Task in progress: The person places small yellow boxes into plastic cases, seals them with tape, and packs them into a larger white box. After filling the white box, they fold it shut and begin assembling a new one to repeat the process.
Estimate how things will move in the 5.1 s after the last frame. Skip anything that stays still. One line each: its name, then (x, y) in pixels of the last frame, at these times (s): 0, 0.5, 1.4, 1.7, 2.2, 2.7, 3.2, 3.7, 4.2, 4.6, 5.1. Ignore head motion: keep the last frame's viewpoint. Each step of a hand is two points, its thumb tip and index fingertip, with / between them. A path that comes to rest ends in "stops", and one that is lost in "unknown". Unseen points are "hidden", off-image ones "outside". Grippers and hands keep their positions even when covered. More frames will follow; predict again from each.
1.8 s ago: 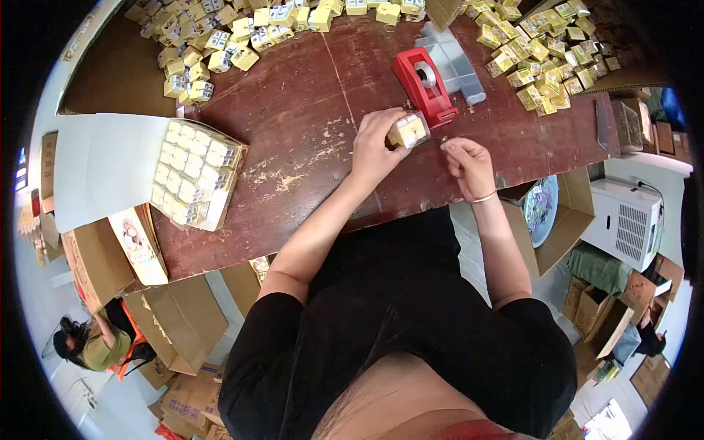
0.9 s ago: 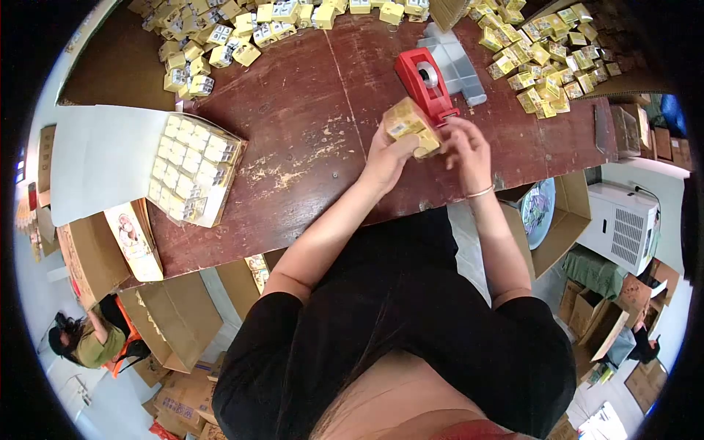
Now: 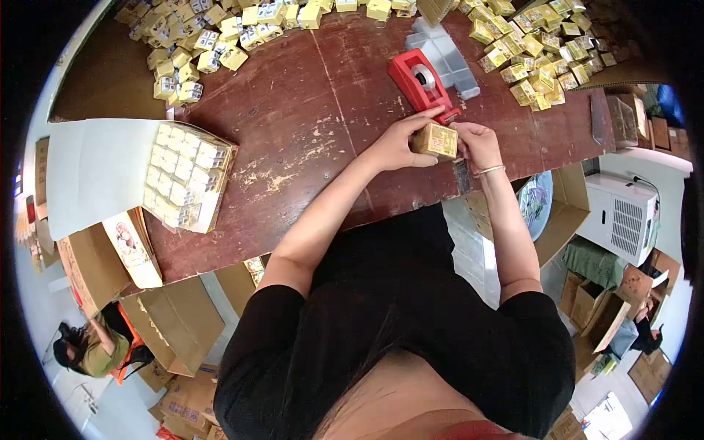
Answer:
clear plastic case filled with yellow boxes: (436, 141) (401, 135) (248, 213) (188, 209) (198, 215) (194, 219) stops
clear plastic case: hidden hidden hidden hidden hidden (457, 71) (394, 92) (349, 115) (339, 122) (328, 105) (341, 143)
left hand: (433, 161)/(444, 125) (400, 152)/(395, 118) (228, 221)/(226, 198) (196, 216)/(174, 209) (202, 231)/(186, 224) (206, 220)/(175, 220) (343, 140)/(319, 92) (328, 108)/(314, 93) (328, 105)/(308, 91) (299, 114)/(272, 96) (333, 141)/(328, 127)
right hand: (452, 125)/(448, 126) (425, 149)/(421, 156) (298, 226)/(272, 212) (310, 197)/(297, 187) (375, 105)/(375, 101) (452, 63)/(467, 62) (430, 98)/(430, 92) (385, 110)/(385, 105) (355, 153)/(347, 83) (347, 133)/(348, 95) (333, 166)/(340, 108)

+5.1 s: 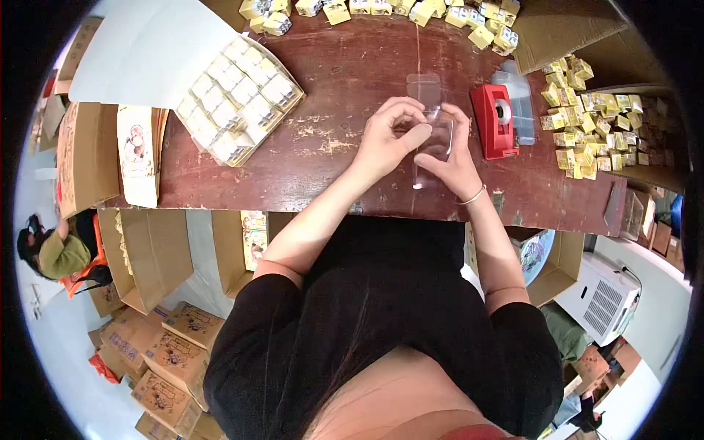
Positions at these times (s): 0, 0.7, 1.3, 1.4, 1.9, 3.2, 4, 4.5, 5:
clear plastic case: (430, 134) (434, 147) (441, 152) (442, 154) (465, 161) (383, 117) (371, 135) (381, 136) (380, 137)
small yellow box: hidden hidden hidden hidden hidden (434, 147) (406, 127) (421, 124) (398, 135)
left hand: (425, 129)/(423, 116) (437, 140)/(444, 126) (446, 139)/(451, 127) (447, 144)/(454, 130) (456, 169)/(473, 155) (389, 147)/(387, 114) (383, 151)/(370, 122) (379, 143)/(370, 124) (390, 152)/(370, 123)
right hand: (416, 152)/(442, 105) (413, 171)/(422, 127) (418, 172)/(428, 126) (420, 174)/(430, 129) (443, 174)/(453, 137) (427, 160)/(452, 143) (410, 143)/(416, 115) (422, 129)/(428, 104) (415, 145)/(414, 122)

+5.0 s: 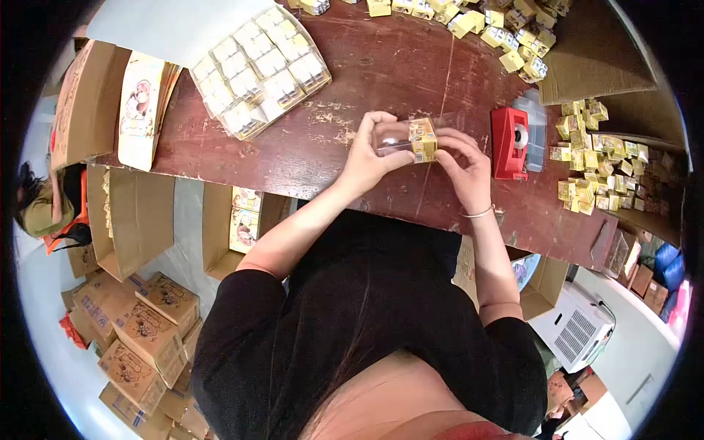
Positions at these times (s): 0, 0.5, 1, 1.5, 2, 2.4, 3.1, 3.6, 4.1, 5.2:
clear plastic case: (405, 139) (413, 124) (391, 118) (377, 124) (412, 136) (425, 140) (427, 158) (450, 160) (460, 167) (491, 184)
small yellow box: (422, 140) (387, 141) (388, 143) (375, 150) (390, 162) hidden hidden hidden hidden hidden
small yellow box: hidden hidden (454, 59) (453, 95) (450, 119) (424, 140) (426, 153) (450, 158) (462, 165) (493, 185)
left hand: (413, 155)/(398, 122) (394, 133)/(393, 125) (385, 121)/(400, 112) (377, 121)/(388, 114) (413, 162)/(412, 132) (432, 164)/(424, 121) (433, 156)/(435, 131) (450, 152)/(460, 138) (463, 162)/(474, 147) (485, 201)/(506, 170)
right hand: (436, 153)/(440, 131) (469, 78)/(464, 81) (454, 69)/(451, 62) (460, 105)/(446, 82) (457, 133)/(442, 106) (461, 148)/(459, 126) (408, 175)/(438, 127) (425, 167)/(461, 126) (433, 170)/(468, 132) (521, 171)/(520, 166)

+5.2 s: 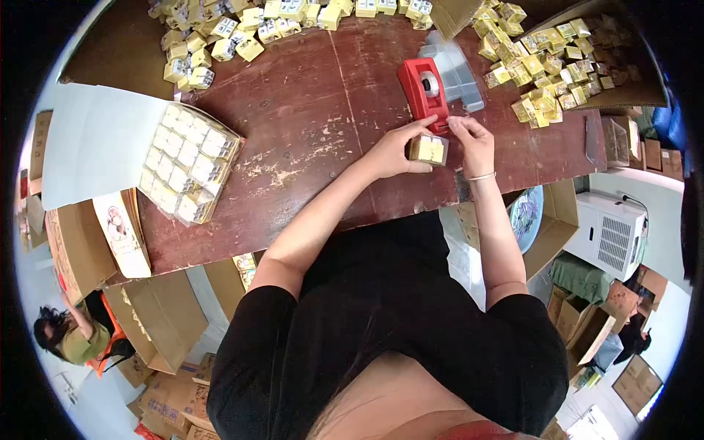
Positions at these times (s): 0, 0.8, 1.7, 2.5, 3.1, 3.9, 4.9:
clear plastic case: (428, 150) (410, 141) (428, 142) (388, 141) (300, 192) (184, 189) (208, 190)
small yellow box: (430, 150) (411, 142) hidden hidden hidden hidden hidden
white and yellow display box: (189, 161) (189, 161) (189, 161) (189, 161) (189, 161) (186, 158) (204, 150)
left hand: (429, 170)/(436, 128) (406, 151)/(405, 124) (428, 163)/(435, 118) (382, 153)/(377, 122) (297, 227)/(267, 188) (195, 206)/(161, 224) (174, 203)/(155, 192)
right hand: (452, 120)/(449, 116) (419, 154)/(412, 156) (450, 115)/(452, 112) (400, 150)/(398, 152) (283, 155)/(271, 191) (175, 187)/(160, 197) (203, 127)/(203, 111)

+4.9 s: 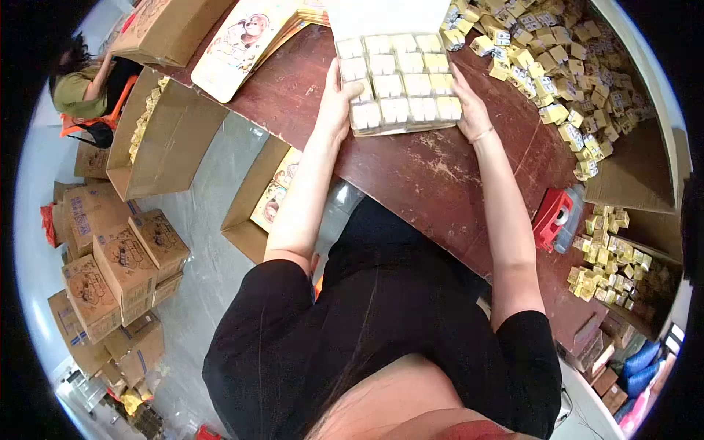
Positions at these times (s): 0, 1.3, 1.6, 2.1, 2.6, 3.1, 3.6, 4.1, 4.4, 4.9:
white and yellow display box: (398, 79) (491, 154) (501, 156) (489, 152) (509, 167) (498, 155) (498, 155) (509, 168) (512, 170) (519, 182)
left hand: (363, 85)/(345, 56) (453, 186)/(481, 149) (457, 181)/(482, 158) (448, 186)/(459, 174) (530, 146)/(520, 111) (539, 259)/(547, 249) (537, 244)/(544, 236) (535, 161)/(552, 124) (522, 163)/(533, 123) (513, 178)/(529, 136)
right hand: (451, 78)/(448, 65) (506, 219)/(534, 191) (522, 224)/(545, 209) (505, 220)/(523, 214) (549, 194)/(567, 189) (549, 242)/(547, 240) (540, 251)/(538, 249) (582, 210)/(579, 210) (538, 188)/(554, 180) (566, 161)/(585, 169)

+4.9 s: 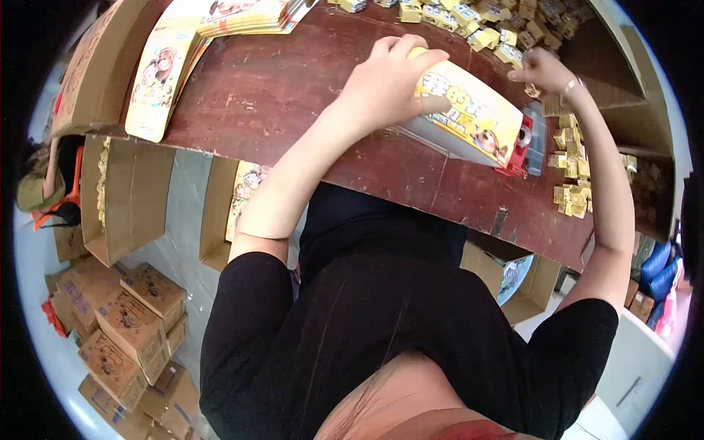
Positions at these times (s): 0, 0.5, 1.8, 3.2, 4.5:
white and yellow display box: (460, 112) (379, 128) (252, 177) (208, 168) (208, 168)
flat printed display box blank: hidden hidden hidden (155, 33) (71, 120)
left hand: (442, 106)/(444, 57) (321, 157)/(288, 141) (240, 187)/(236, 191) (222, 41)/(199, 58) (34, 222)/(47, 170)
right hand: (504, 76)/(530, 79) (422, 151)/(407, 141) (346, 195)/(336, 189) (293, 24)/(281, 29) (161, 26)/(174, 10)

